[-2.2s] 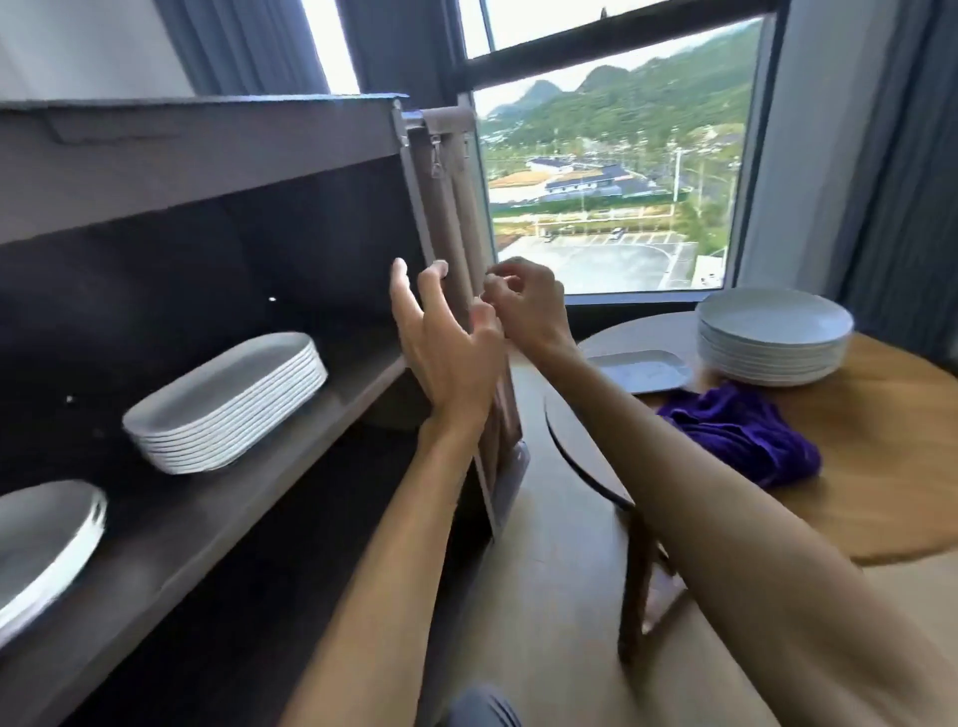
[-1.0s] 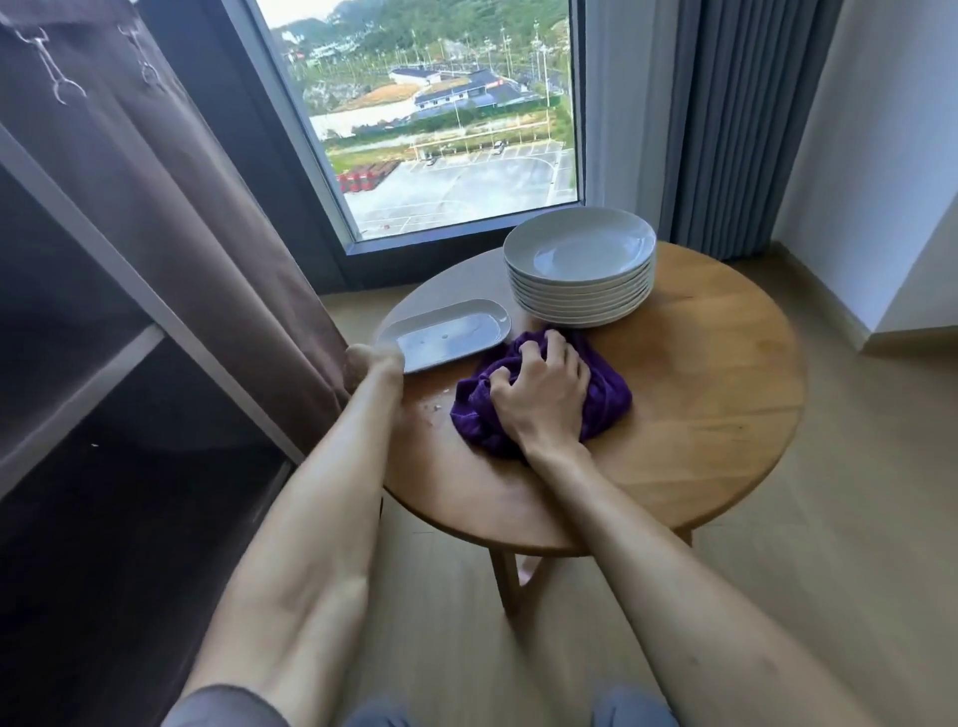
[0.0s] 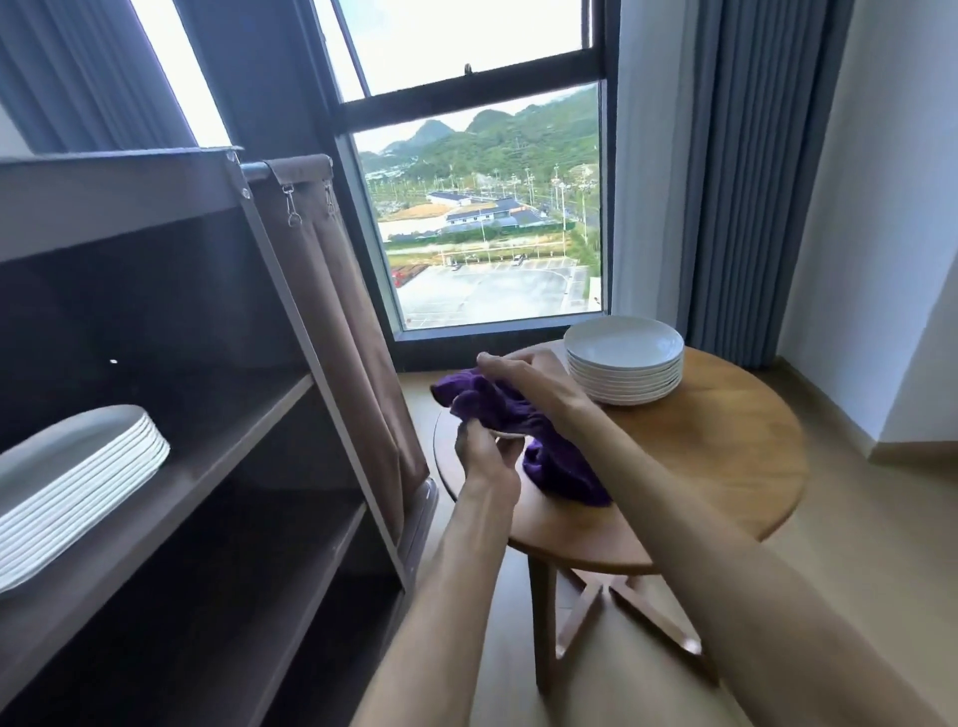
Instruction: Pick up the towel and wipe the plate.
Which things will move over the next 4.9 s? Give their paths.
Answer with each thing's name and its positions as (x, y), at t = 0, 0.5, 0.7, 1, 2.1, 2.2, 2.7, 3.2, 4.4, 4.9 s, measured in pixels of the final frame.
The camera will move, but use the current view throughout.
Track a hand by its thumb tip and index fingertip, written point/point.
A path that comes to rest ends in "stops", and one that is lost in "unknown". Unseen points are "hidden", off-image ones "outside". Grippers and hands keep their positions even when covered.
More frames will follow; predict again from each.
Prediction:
white oblong plate: (494, 420) (523, 393) (511, 406) (483, 392) (493, 408) (499, 411) (472, 380) (479, 386) (523, 425) (464, 372)
purple towel: (527, 427) (528, 409) (564, 392) (539, 408) (486, 386) (491, 387) (536, 427) (528, 434) (514, 380) (559, 464)
left hand: (476, 395)/(495, 394) (484, 411)/(486, 399) (457, 399)/(464, 390) (487, 394)/(470, 387) (443, 346)/(493, 346) (443, 344)/(491, 346) (476, 322)/(459, 327) (474, 326)/(448, 328) (483, 345)/(517, 345) (465, 343)/(431, 325)
right hand: (483, 363)/(495, 390) (509, 400)/(528, 402) (552, 375)/(567, 376) (516, 387)/(521, 391) (474, 376)/(467, 376) (470, 372)/(471, 376) (501, 384)/(510, 386) (490, 391)/(497, 398) (485, 344)/(504, 355) (500, 420)/(509, 433)

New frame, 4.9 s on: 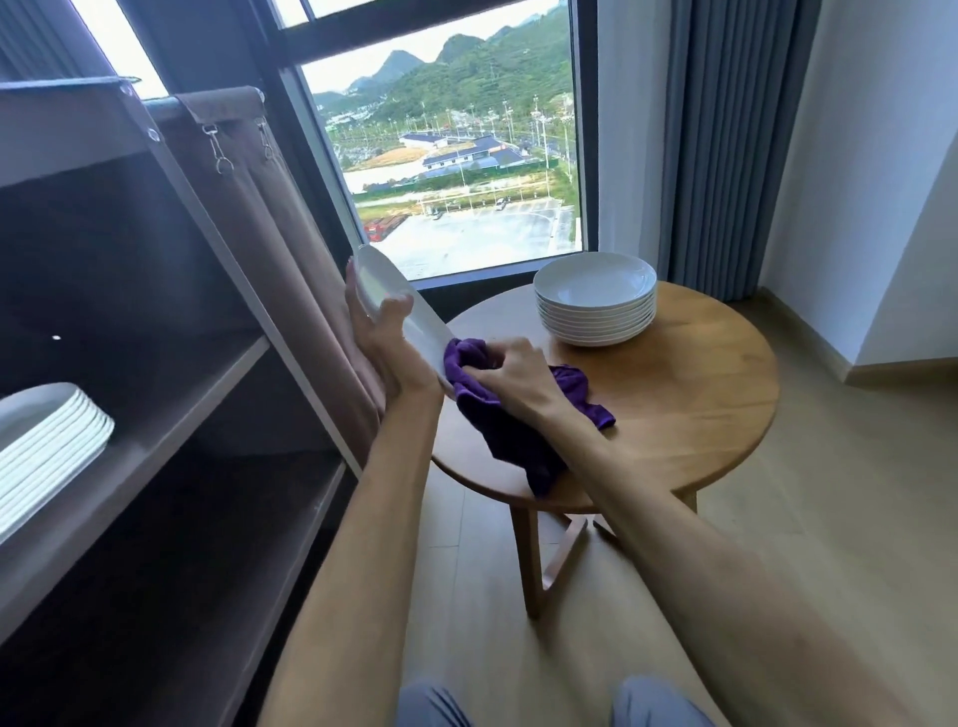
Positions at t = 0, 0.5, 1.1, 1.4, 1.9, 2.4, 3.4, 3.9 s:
white oblong plate: (415, 322) (428, 331) (447, 356) (480, 366) (503, 313) (451, 281) (469, 353) (484, 368)
purple towel: (516, 412) (507, 392) (509, 375) (519, 347) (537, 357) (508, 372) (526, 352) (532, 328)
left hand: (408, 290)/(378, 274) (428, 339)/(406, 347) (441, 354)/(436, 329) (459, 330)/(433, 324) (484, 352)/(479, 340) (427, 292)/(399, 283) (414, 349)/(415, 330) (433, 353)/(475, 366)
right hand: (460, 370)/(469, 384) (473, 368)/(484, 366) (486, 344)/(493, 338) (500, 322)/(509, 314) (521, 332)/(524, 342) (492, 337)/(493, 336) (509, 294)/(502, 300) (518, 256)/(517, 281)

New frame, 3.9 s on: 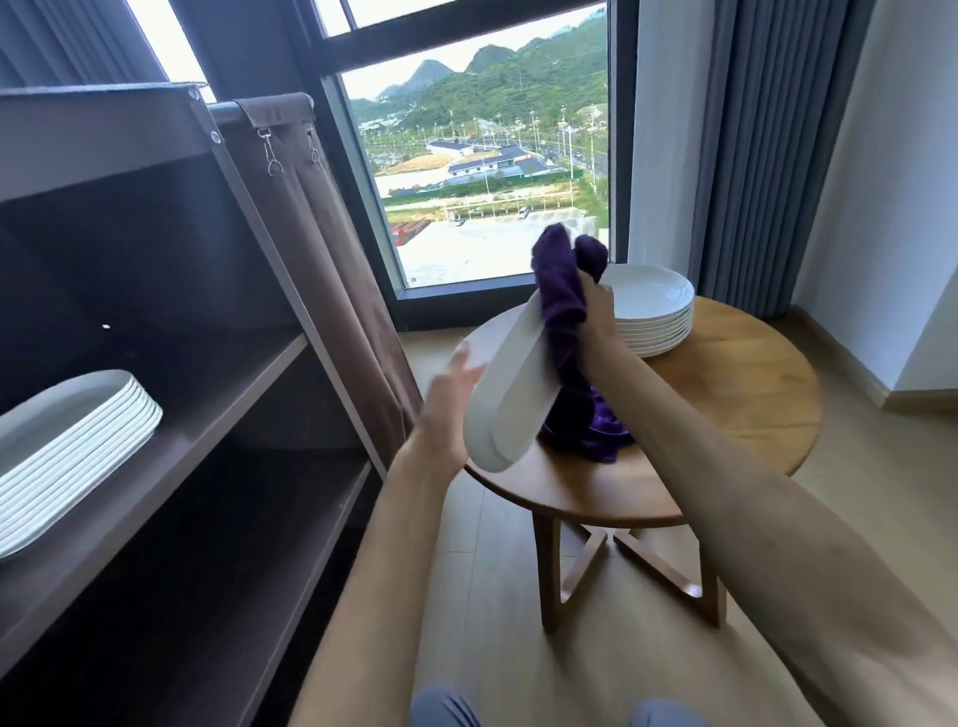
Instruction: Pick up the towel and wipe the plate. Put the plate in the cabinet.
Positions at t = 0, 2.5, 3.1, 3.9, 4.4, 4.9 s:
white oblong plate: (521, 375) (528, 370) (484, 305) (520, 378) (449, 368) (324, 343)
purple towel: (572, 337) (540, 352) (500, 383) (542, 378) (560, 450) (567, 423)
left hand: (474, 357)/(513, 372) (505, 320)/(544, 319) (437, 310)/(478, 335) (511, 300)/(528, 326) (420, 330)/(443, 330) (328, 300)/(269, 313)
right hand: (560, 265)/(559, 290) (536, 337)/(585, 267) (478, 327)/(459, 354) (508, 300)/(508, 304) (529, 401)/(524, 399) (387, 376)/(392, 373)

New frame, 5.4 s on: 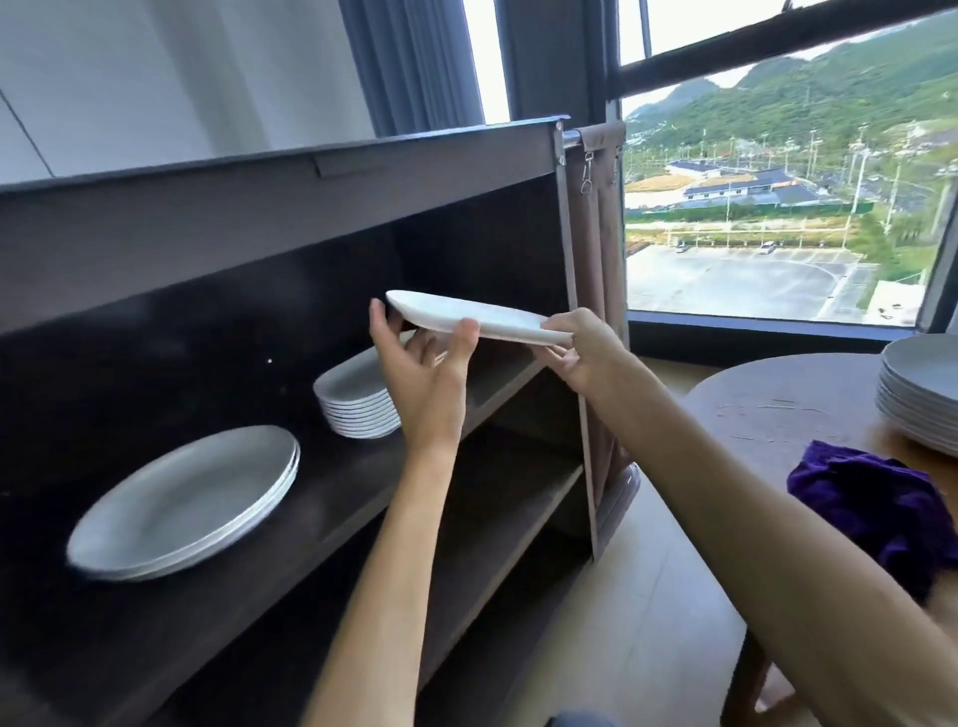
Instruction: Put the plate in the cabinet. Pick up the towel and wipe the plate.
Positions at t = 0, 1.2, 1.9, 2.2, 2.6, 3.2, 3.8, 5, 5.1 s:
white oblong plate: (479, 318) (381, 358) (409, 355) stops
purple towel: (871, 510) (871, 510) (871, 510) (891, 531) outside outside outside (867, 432) (877, 434)
round white plate: (931, 366) (931, 366) (931, 366) (931, 366) (931, 366) outside (914, 367) (804, 398) (811, 407)
left hand: (475, 318)/(387, 299) (397, 381)/(341, 382) (628, 339)/(631, 341) (814, 380)/(814, 392) (907, 363)/(887, 385) (896, 377)/(891, 382) (866, 354)/(868, 354) (758, 412)/(757, 388) (759, 399)/(762, 373)
right hand: (539, 335)/(547, 321) (430, 305)/(433, 321) (674, 332)/(659, 366) (813, 483)/(859, 476) (940, 477)/(940, 485) outside outside (819, 436)/(841, 441) (851, 436)/(876, 439)

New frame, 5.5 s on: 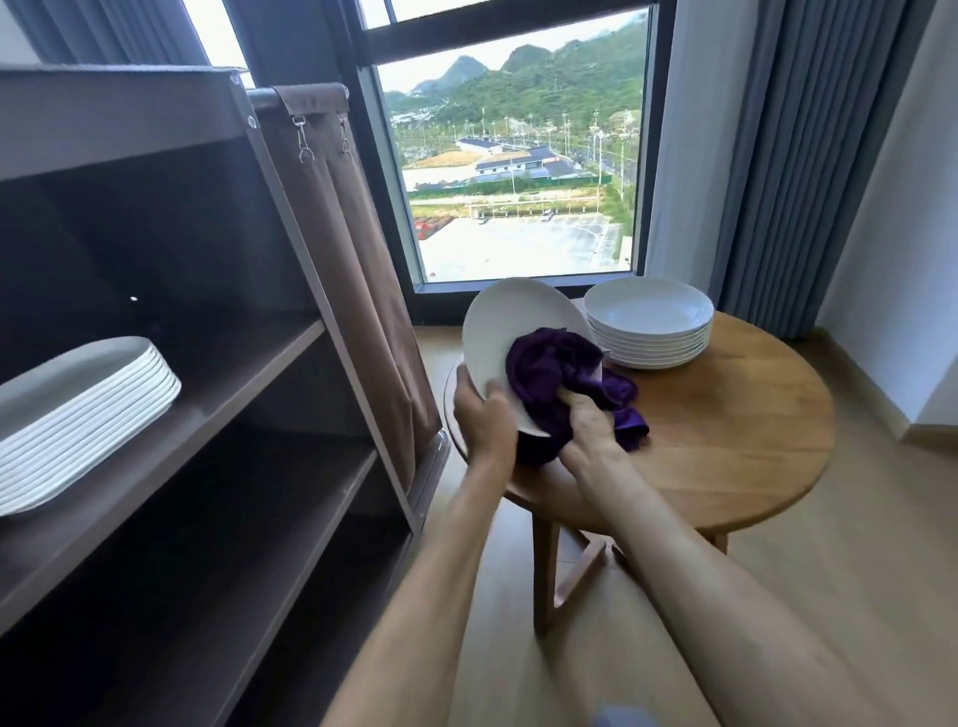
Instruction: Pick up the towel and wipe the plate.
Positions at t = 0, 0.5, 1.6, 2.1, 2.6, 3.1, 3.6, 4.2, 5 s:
purple towel: (563, 390) (563, 375) (537, 374) (586, 377) (583, 406) (593, 394) (603, 383) (569, 422) (569, 382)
round white plate: (530, 355) (517, 343) (510, 338) (536, 354) (527, 340) (531, 338) (530, 337) (493, 356) (505, 326)
left hand: (497, 385)/(490, 354) (520, 410)/(513, 365) (492, 375)/(514, 386) (521, 373)/(518, 343) (519, 389)/(479, 367) (478, 359)/(497, 335) (491, 378)/(494, 337) (475, 401)/(465, 373) (466, 351)/(453, 327)
right hand: (543, 389)/(555, 386) (542, 374)/(546, 365) (536, 393)/(538, 387) (559, 330)/(597, 325) (558, 386)/(588, 367) unknown

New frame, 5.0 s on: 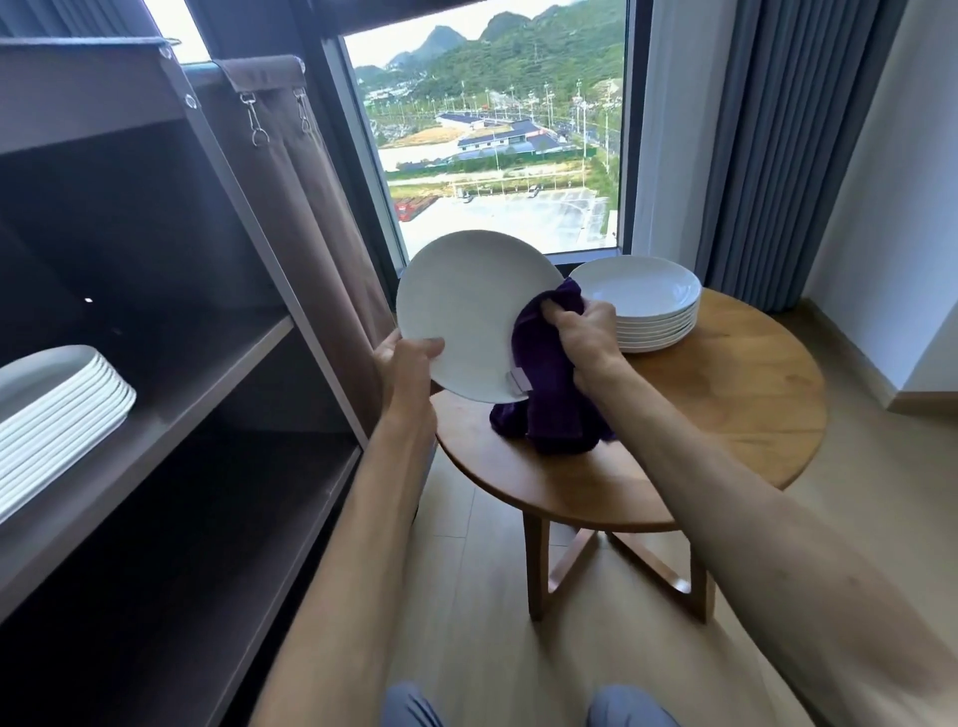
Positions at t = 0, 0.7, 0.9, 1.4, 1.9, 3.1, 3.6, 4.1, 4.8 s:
purple towel: (551, 375) (549, 362) (535, 379) (551, 394) (565, 369) (566, 314) (488, 305) (538, 335) (480, 361)
round white plate: (482, 316) (488, 315) (491, 304) (530, 300) (503, 372) (509, 336) (478, 332) (507, 371) (481, 381)
left hand: (440, 346)/(427, 320) (456, 334)/(436, 309) (465, 352)/(451, 327) (500, 315)/(476, 274) (480, 323)/(490, 278) (505, 314)/(504, 292) (442, 283)/(452, 292) (482, 353)/(490, 345) (454, 349)/(467, 347)
right hand: (539, 303)/(540, 304) (546, 287)/(548, 287) (537, 314)/(541, 307) (545, 336)/(541, 345) (534, 319)/(534, 311) (517, 259)/(542, 240) (475, 306)/(490, 342) (510, 349)/(505, 355) (494, 382)/(525, 405)

